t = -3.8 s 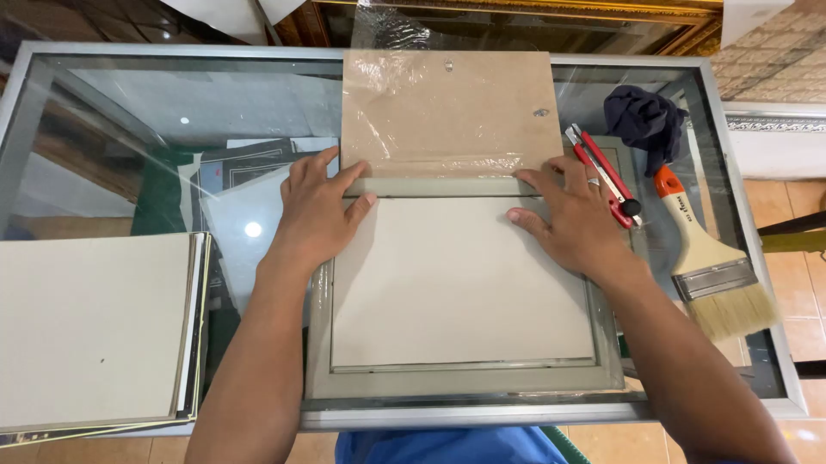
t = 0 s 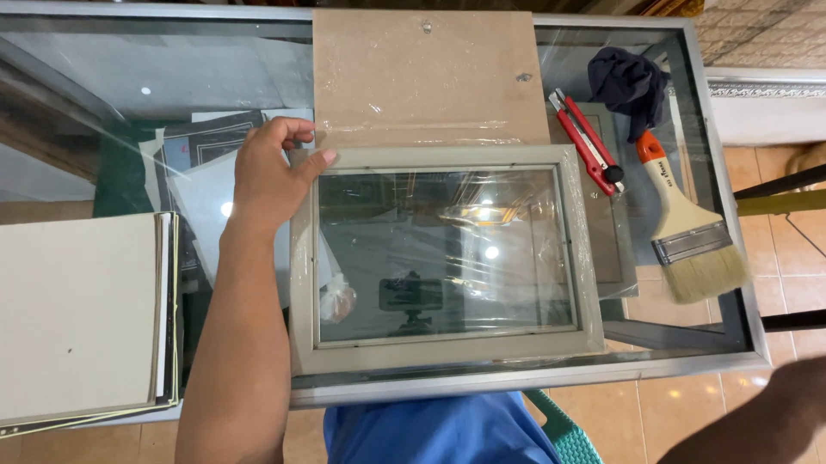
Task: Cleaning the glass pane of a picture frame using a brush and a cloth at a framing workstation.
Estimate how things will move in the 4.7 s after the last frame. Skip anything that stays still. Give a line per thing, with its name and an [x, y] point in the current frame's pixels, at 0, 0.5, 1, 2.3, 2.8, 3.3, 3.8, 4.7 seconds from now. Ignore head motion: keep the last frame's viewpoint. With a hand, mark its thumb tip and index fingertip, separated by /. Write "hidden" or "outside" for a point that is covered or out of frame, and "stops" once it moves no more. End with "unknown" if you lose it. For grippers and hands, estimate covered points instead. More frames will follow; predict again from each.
wide paintbrush with orange-tipped handle: [684, 219] [682, 207] [560, 177] [580, 276] [405, 306] [589, 317] [505, 315] [424, 316]
left hand: [329, 163]/[313, 133] [331, 167]/[312, 157] [308, 157]/[309, 147] [322, 153]/[315, 152] [318, 151]/[314, 152] [316, 151]/[314, 150] [317, 154]/[315, 152] [307, 155]/[302, 138]
right hand: outside/[787, 325] [665, 195]/[688, 186] [554, 154]/[556, 157] [558, 274]/[553, 248] [403, 314]/[390, 270] [601, 324]/[569, 305] [510, 311]/[494, 296] [430, 318]/[417, 298]

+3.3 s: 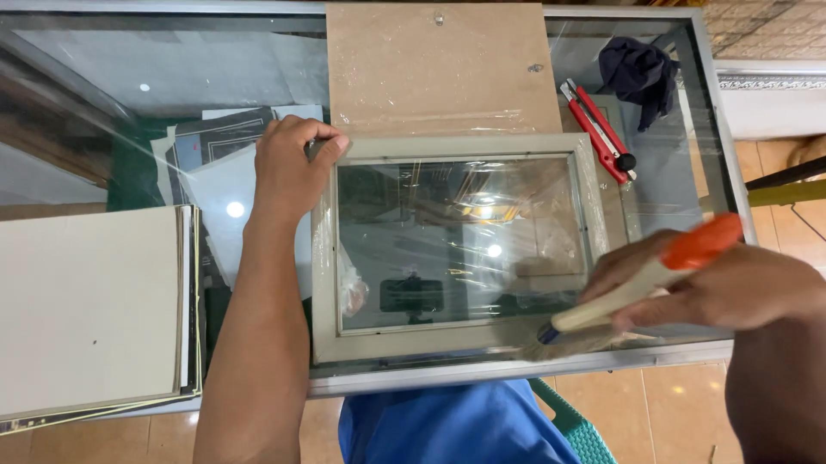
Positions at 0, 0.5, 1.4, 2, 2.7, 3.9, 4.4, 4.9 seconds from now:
wide paintbrush with orange-tipped handle: [613, 302] [532, 303] [457, 304] [384, 225] [623, 147] [494, 233] [599, 187] [419, 197]
left hand: [341, 146]/[339, 144] [342, 148]/[339, 146] [332, 150]/[327, 133] [314, 144]/[322, 128] [334, 147]/[329, 138] [340, 146]/[335, 143] stops
right hand: [627, 307]/[593, 290] [539, 296]/[519, 284] [464, 303]/[447, 285] [379, 235]/[383, 227] [615, 143]/[621, 108] [548, 215]/[535, 206] [649, 168]/[637, 158] [443, 208]/[439, 183]

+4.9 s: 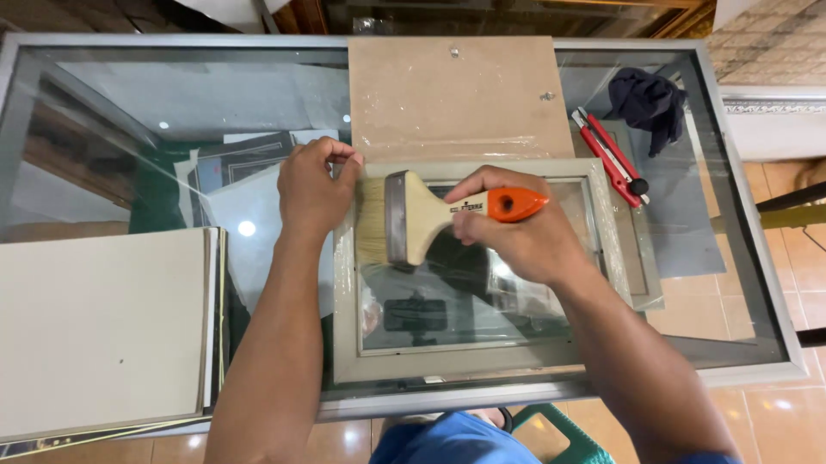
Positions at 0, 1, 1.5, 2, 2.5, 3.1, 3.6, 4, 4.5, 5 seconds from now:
wide paintbrush with orange-tipped handle: [432, 214] [486, 223] [546, 222] [695, 223] [445, 270] [476, 258] [667, 213] [448, 245] [544, 203] [671, 193]
right hand: [460, 225]/[455, 201] [525, 227]/[509, 202] [592, 214]/[577, 207] [754, 206]/[735, 198] [491, 264]/[479, 248] [517, 249]/[503, 243] [727, 189]/[709, 189] [494, 247]/[481, 229] [594, 191]/[579, 185] [735, 175]/[718, 172]

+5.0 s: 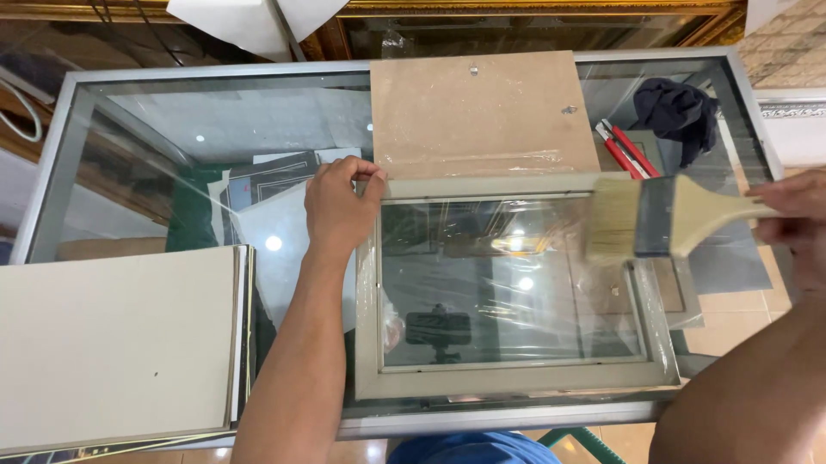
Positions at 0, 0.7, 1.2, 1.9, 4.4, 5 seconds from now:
wide paintbrush with orange-tipped handle: [700, 213] [623, 231] [481, 267] [474, 276] [698, 264] [526, 284]
left hand: [378, 180]/[377, 183] [378, 181]/[377, 185] [377, 182]/[375, 184] [388, 187]/[379, 185] [412, 200]/[387, 186] [410, 200]/[385, 187]
right hand: [767, 195]/[749, 191] [678, 222]/[661, 213] [531, 268]/[519, 255] [524, 286]/[511, 266] [739, 247]/[712, 244] [588, 277]/[569, 266]

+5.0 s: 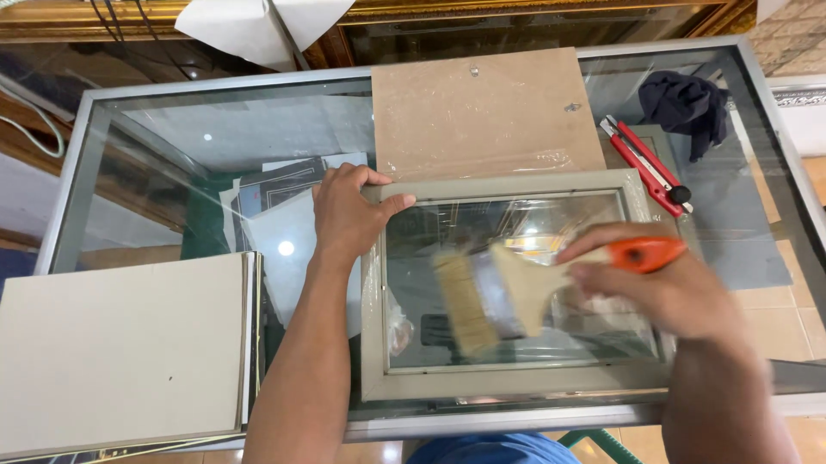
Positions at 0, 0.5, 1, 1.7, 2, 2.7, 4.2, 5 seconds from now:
wide paintbrush with orange-tipped handle: [536, 282] [526, 245] [701, 218] [663, 215] [577, 228] [633, 221] [663, 225] [632, 229]
right hand: [599, 273]/[579, 263] [577, 242]/[563, 233] [775, 198]/[747, 203] [723, 198]/[704, 197] [632, 224]/[618, 215] [694, 213]/[683, 207] [730, 210]/[717, 205] [691, 216]/[681, 214]

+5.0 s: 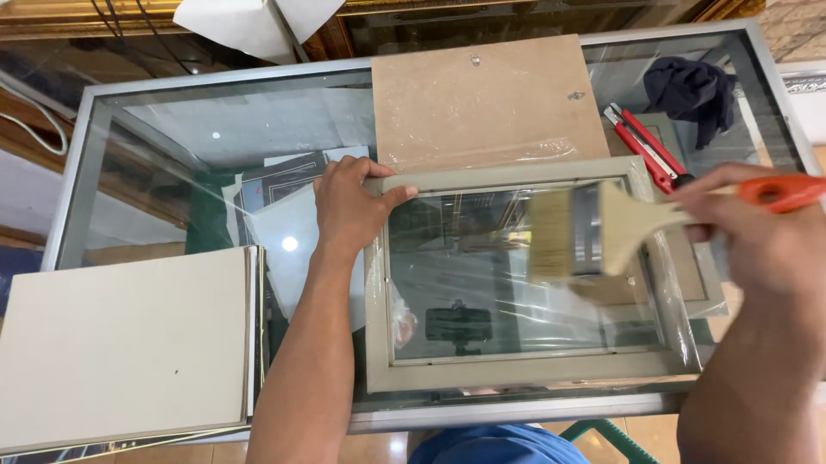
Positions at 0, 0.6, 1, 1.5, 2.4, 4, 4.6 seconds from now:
wide paintbrush with orange-tipped handle: [638, 222] [719, 213] [496, 254] [690, 222] [617, 226] [638, 229] [690, 216]
right hand: [699, 208]/[689, 206] [773, 186]/[752, 204] [532, 274]/[522, 245] [772, 199]/[753, 200] [670, 216]/[660, 211] [702, 213]/[694, 215] [756, 205]/[739, 200]

